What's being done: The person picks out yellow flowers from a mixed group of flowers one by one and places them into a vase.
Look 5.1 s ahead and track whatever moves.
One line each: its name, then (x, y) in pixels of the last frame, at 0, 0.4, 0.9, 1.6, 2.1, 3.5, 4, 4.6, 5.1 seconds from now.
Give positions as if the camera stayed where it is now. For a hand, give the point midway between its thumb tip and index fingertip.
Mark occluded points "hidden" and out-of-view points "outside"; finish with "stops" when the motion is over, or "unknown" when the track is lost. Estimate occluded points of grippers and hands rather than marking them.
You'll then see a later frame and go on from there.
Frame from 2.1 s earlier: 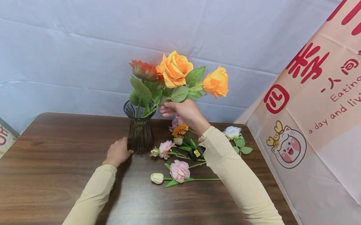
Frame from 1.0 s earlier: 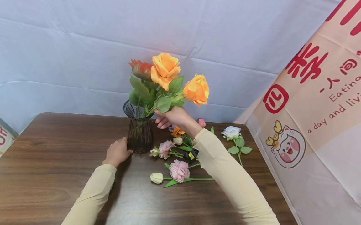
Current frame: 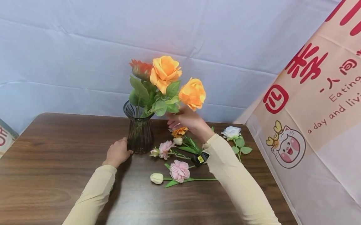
right hand: (171, 117) (179, 120) (188, 120) (204, 125) (210, 139) (211, 158) stops

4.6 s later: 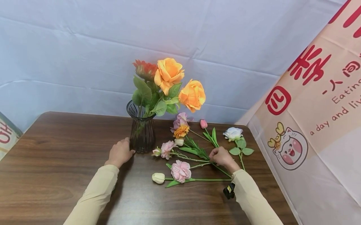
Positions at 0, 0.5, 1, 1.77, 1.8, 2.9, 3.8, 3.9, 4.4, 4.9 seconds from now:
yellow-orange carnation: (197, 148) (198, 147) (200, 147) (207, 143) (207, 143) (215, 139) (219, 138) (219, 139) (218, 141) (218, 143)

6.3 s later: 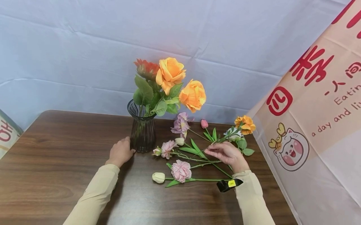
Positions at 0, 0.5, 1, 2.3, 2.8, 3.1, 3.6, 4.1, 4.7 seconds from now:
yellow-orange carnation: (221, 139) (221, 137) (218, 135) (212, 125) (212, 123) (212, 121) (214, 116) (216, 114) (219, 114)
right hand: (215, 146) (215, 143) (212, 138) (205, 125) (206, 122) (208, 122) (209, 116) (211, 114) (211, 114)

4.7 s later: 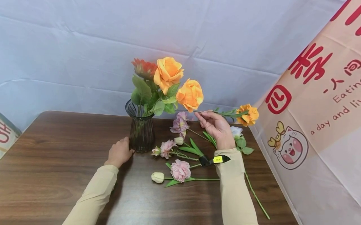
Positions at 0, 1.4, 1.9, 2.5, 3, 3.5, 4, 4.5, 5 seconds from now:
yellow-orange carnation: (218, 113) (219, 101) (213, 101) (205, 104) (201, 103) (200, 101) (199, 100) (198, 97) (197, 96)
right hand: (210, 113) (199, 106) (193, 104) (185, 108) (179, 109) (172, 111) (167, 109) (160, 115) (159, 112)

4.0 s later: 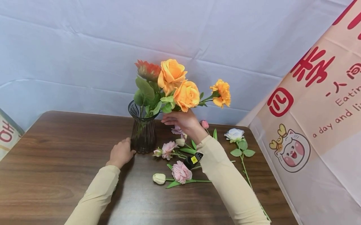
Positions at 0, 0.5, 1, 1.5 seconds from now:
right hand: (169, 110) (163, 116) (161, 114) unknown

